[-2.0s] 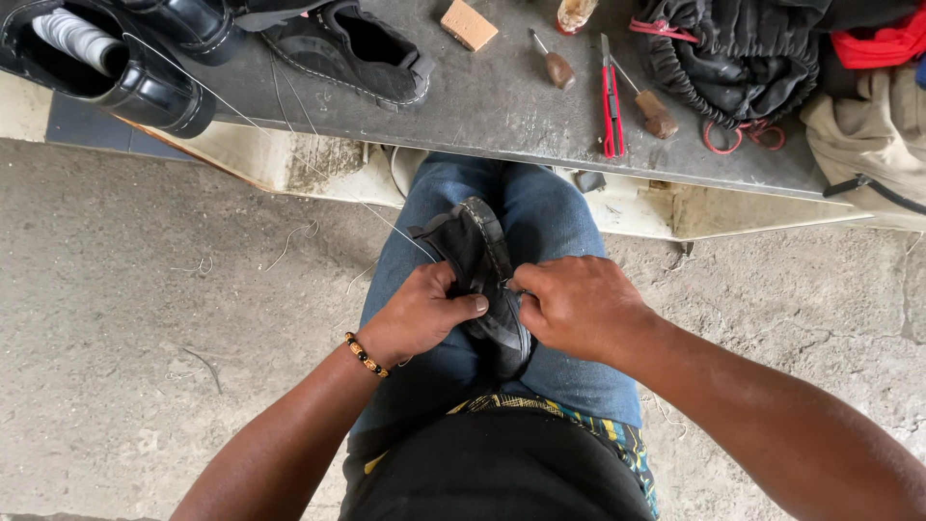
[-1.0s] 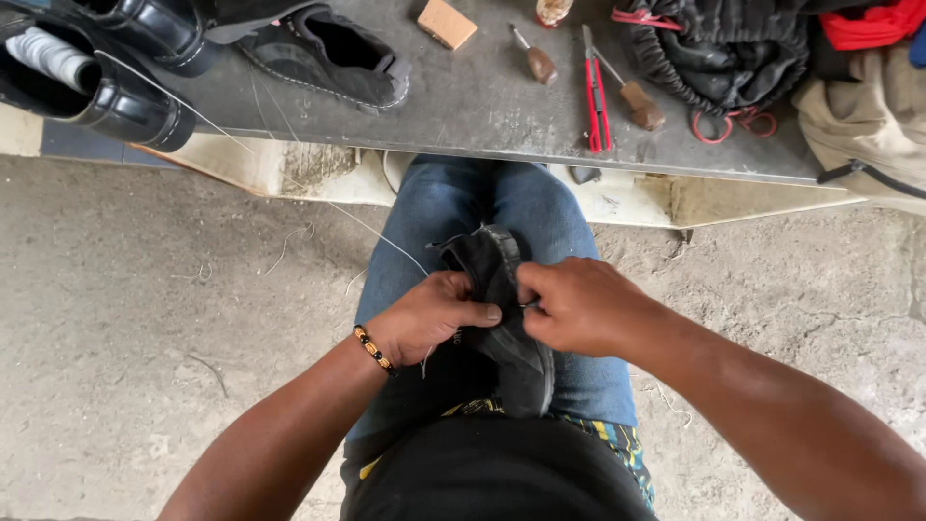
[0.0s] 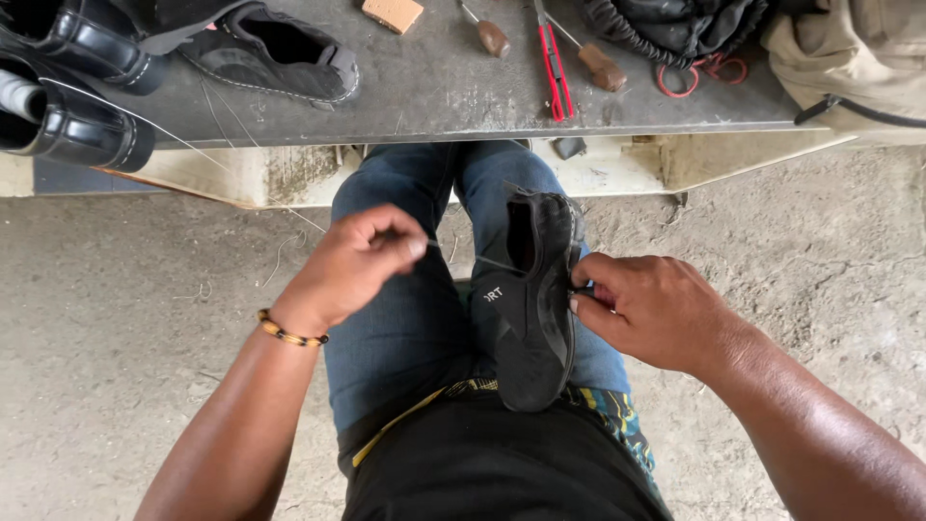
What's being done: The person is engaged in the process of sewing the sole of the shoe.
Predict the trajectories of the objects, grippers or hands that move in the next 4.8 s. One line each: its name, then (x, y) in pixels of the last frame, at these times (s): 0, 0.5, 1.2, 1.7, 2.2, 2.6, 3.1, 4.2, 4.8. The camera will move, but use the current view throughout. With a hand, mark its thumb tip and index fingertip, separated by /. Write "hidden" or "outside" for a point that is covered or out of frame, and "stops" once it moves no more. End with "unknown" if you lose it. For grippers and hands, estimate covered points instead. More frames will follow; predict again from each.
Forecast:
black slip-on shoe: (534, 300) (551, 303) (551, 296) (565, 297) stops
red and black handled stitching awl: (584, 291) (590, 290) (599, 289) (601, 288) (604, 287) (603, 286) (611, 284) (605, 286) (636, 271)
long white thread: (441, 247) (396, 232) (486, 243) (398, 234) (406, 230) (404, 239) (494, 256) (388, 237) (415, 232)
left hand: (425, 245)/(427, 242) (539, 271)/(542, 272) (461, 227)/(471, 234) (524, 265)/(532, 279) (525, 274)/(547, 262) (530, 279)/(551, 272) (444, 252)/(448, 241) (531, 289)/(551, 282) (572, 276)/(545, 275)
right hand: (575, 303)/(585, 286) (579, 305)/(597, 290) (588, 298)/(601, 289) (600, 301)/(613, 293) (597, 299)/(613, 289) (595, 293)/(610, 284) (603, 290)/(614, 282) (598, 291)/(607, 283) (587, 289)/(632, 275)

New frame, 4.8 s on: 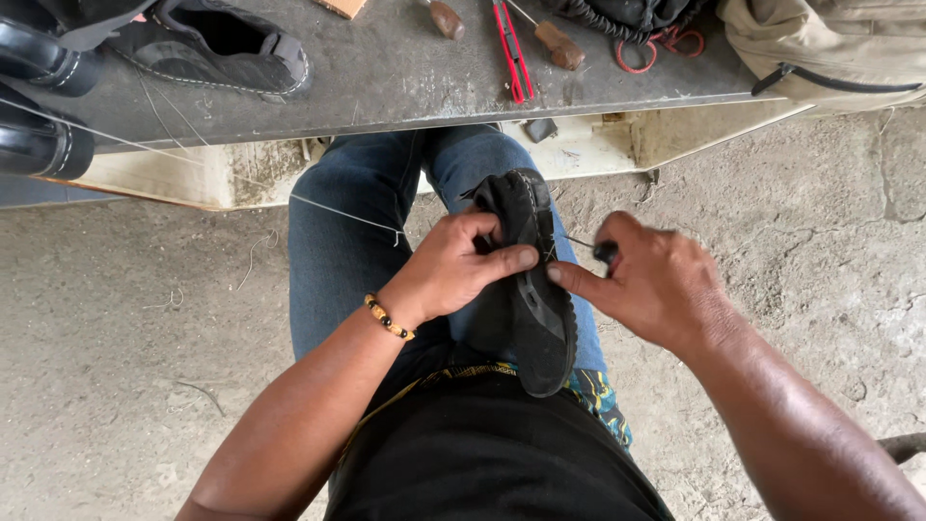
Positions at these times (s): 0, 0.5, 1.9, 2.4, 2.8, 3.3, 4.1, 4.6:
black slip-on shoe: (532, 281) (525, 284) (530, 289) (524, 286) (523, 287) (518, 287) stops
red and black handled stitching awl: (600, 252) (643, 252) (593, 272) (588, 273) (585, 273) (581, 288) (589, 287) (590, 318)
long white thread: (376, 224) (565, 262) (557, 270) (638, 261) (381, 218) (552, 271) (454, 218) (372, 212)
left hand: (536, 260)/(511, 261) (528, 260)/(495, 262) (517, 270)/(493, 267) (506, 267)/(481, 270) (511, 266)/(483, 254) (488, 258)/(453, 254) (425, 200)/(403, 200) (496, 258)/(485, 260)
right hand: (552, 272)/(597, 256) (614, 264)/(604, 265) (584, 279)/(580, 259) (910, 275)/(881, 321) (573, 273)/(573, 289) (521, 291)/(565, 281) (535, 296)/(565, 274) (547, 324)/(554, 280)

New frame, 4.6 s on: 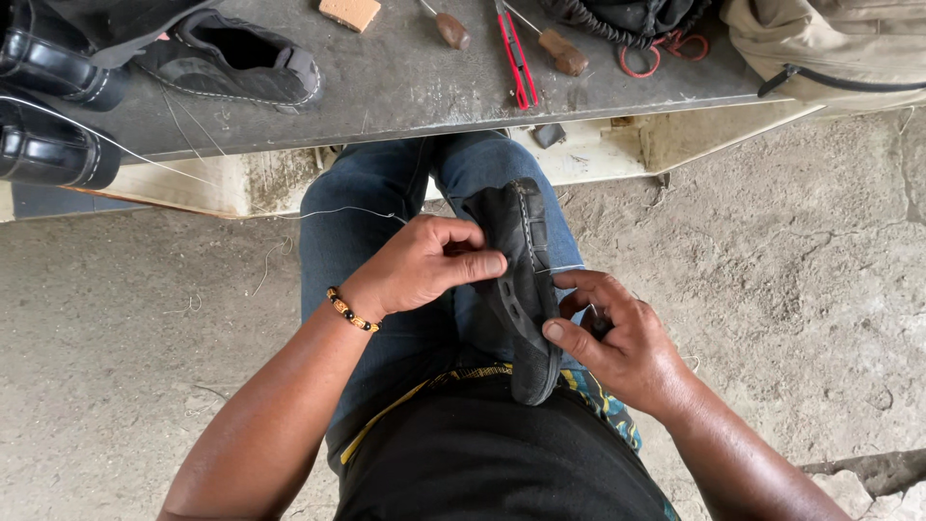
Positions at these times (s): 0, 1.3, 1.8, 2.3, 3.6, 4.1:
red and black handled stitching awl: (598, 318) (608, 310) (604, 303) (562, 295) (581, 279) (552, 272)
long white thread: (383, 216) (394, 248) (394, 248) (394, 248) (457, 225) (394, 230)
left hand: (503, 260)/(493, 262) (543, 305)/(544, 284) (535, 304)/(533, 284) (533, 305)/(530, 297) (479, 243)/(476, 227) (491, 267)/(482, 255)
right hand: (555, 324)/(562, 281) (590, 310)/(572, 289) (591, 298)/(567, 289) (579, 303)/(565, 294) (580, 288)/(580, 267) (548, 286)/(547, 264)

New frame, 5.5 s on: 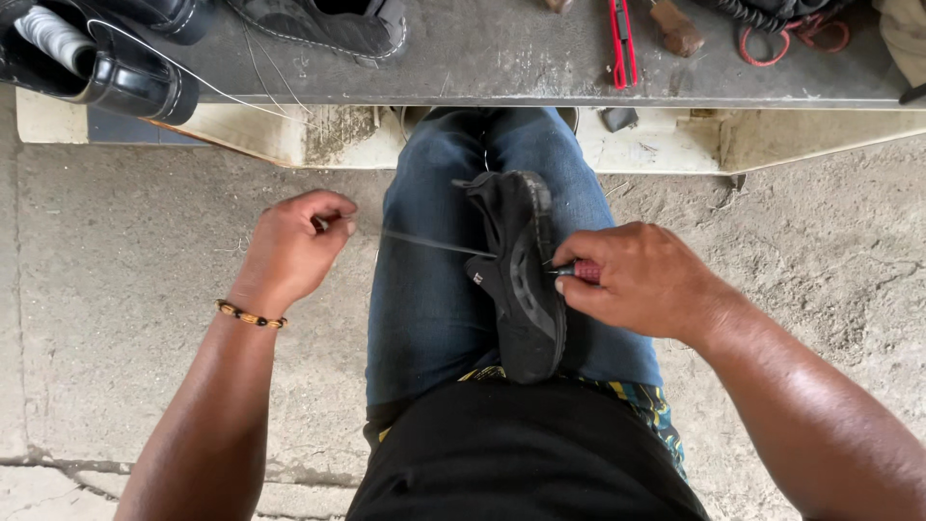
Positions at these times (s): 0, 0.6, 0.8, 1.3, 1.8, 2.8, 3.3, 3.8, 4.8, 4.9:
black slip-on shoe: (518, 278) (524, 293) (525, 292) (527, 294) (502, 281) (516, 297) (522, 292) stops
red and black handled stitching awl: (576, 269) (566, 278) (559, 280) (561, 282) (544, 281) (693, 252) (584, 290) (585, 273) (628, 296) (633, 299)
long white thread: (412, 239) (432, 240) (456, 236) (367, 227) (368, 221) (586, 263) (423, 230) (437, 239) (591, 276) (577, 267)
left hand: (356, 230)/(361, 216) (388, 236)/(400, 231) (437, 240)/(452, 234) (490, 279)/(519, 273) (452, 291)/(479, 281) (503, 264)/(461, 274) (321, 195)/(308, 208) (414, 232)/(414, 212) (453, 270)/(432, 277) (447, 283)/(415, 298)
right hand: (560, 280)/(566, 266) (559, 292)/(575, 277) (554, 288)/(580, 285) (550, 294)/(566, 286) (537, 288)/(544, 270) (682, 234)/(663, 253) (539, 313)/(571, 289) (580, 280)/(574, 263) (883, 290)/(849, 323) (722, 283)/(689, 287)

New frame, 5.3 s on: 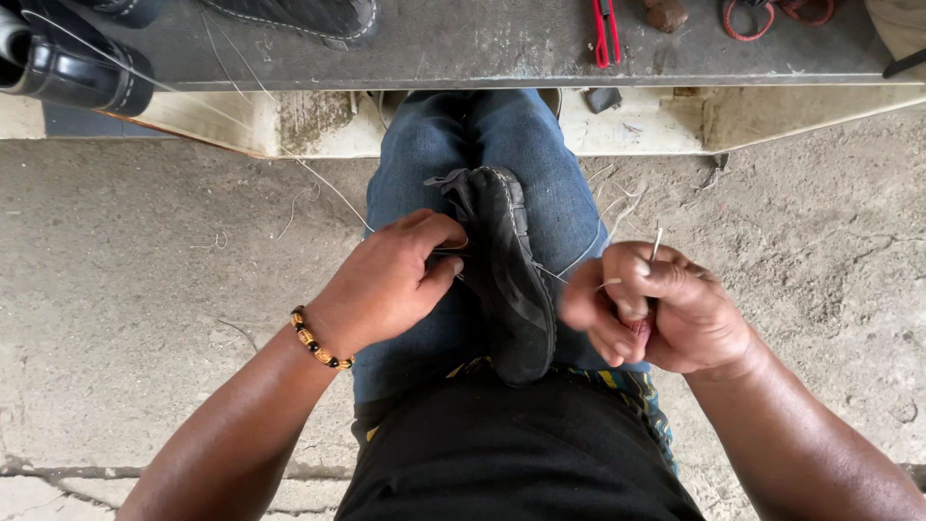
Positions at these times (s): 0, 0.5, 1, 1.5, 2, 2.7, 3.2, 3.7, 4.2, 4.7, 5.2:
black slip-on shoe: (511, 278) (508, 274) (512, 282) (519, 276) (546, 263) (545, 269) (538, 277) (534, 278) (554, 267) (554, 265) (564, 273)
red and black handled stitching awl: (644, 301) (553, 267) (689, 263) (590, 342) (617, 307) (624, 311) (577, 293) (566, 294) (614, 263) (624, 265) (614, 278)
long white thread: (572, 268) (448, 242) (410, 252) (400, 250) (400, 250) (400, 250) (400, 250) (400, 250) (496, 188) (462, 211) (387, 201)
left hand: (458, 266)/(461, 249) (424, 240)/(384, 251) (378, 225)/(359, 213) (517, 335)/(515, 303) (571, 295)/(554, 281) (565, 297)/(547, 285) (549, 301)/(542, 290) (543, 301)/(534, 288) (516, 225)/(503, 200) (436, 213)/(440, 203) (543, 252)/(552, 253)
right hand: (614, 270)/(620, 317) (516, 287)/(566, 285) (623, 255)/(638, 243) (544, 359)/(571, 312) (606, 328)/(596, 290) (612, 309)/(589, 279) (596, 299)/(605, 310) (575, 306)/(588, 302) (605, 274)/(624, 264) (611, 273)/(614, 259) (607, 280)/(635, 286)

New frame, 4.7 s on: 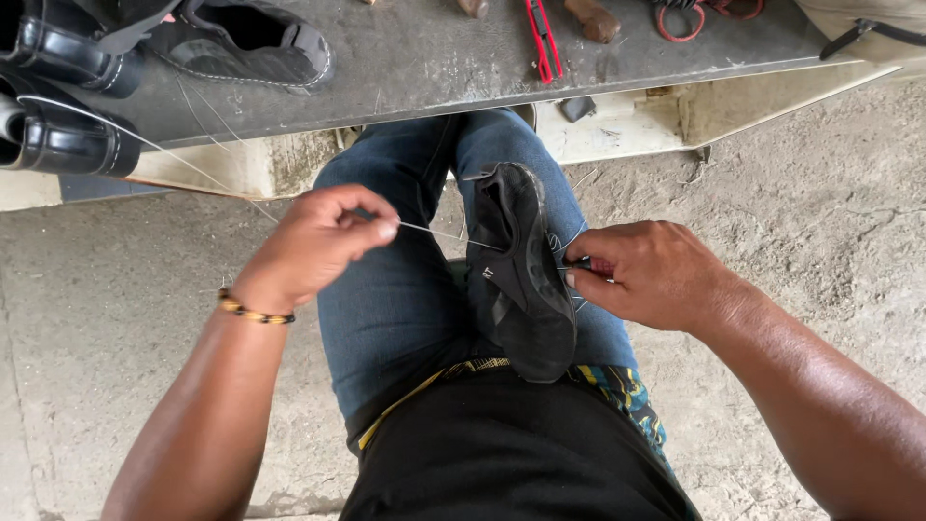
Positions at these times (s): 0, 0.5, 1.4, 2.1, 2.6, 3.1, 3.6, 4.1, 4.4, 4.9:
black slip-on shoe: (521, 272) (530, 279) (556, 270) (540, 280) (545, 282) (551, 283) (550, 281) (549, 280) (548, 280) (541, 282)
red and black handled stitching awl: (586, 265) (576, 279) (625, 268) (731, 294) (618, 296) (610, 297) (611, 279) (612, 274) (612, 280) (649, 298)
long white thread: (427, 230) (355, 228) (386, 221) (612, 280) (596, 277) (412, 221) (370, 214) (369, 213) (371, 213) (641, 249)
left hand: (394, 235)/(398, 225) (507, 260)/(517, 260) (521, 266)/(536, 265) (522, 267)/(482, 271) (517, 267)/(483, 249) (370, 188)/(350, 183) (540, 264)/(517, 253) (541, 269)/(508, 262) (543, 269)/(508, 263) (538, 262)/(510, 253)
right hand: (574, 274)/(576, 260) (569, 281)/(598, 284) (593, 272)/(638, 270) (710, 286)/(691, 307) (564, 315)/(602, 303) (570, 310)/(602, 299) (599, 282)/(592, 267) (614, 286)/(594, 263) (616, 287)/(596, 268) (741, 287)/(711, 272)

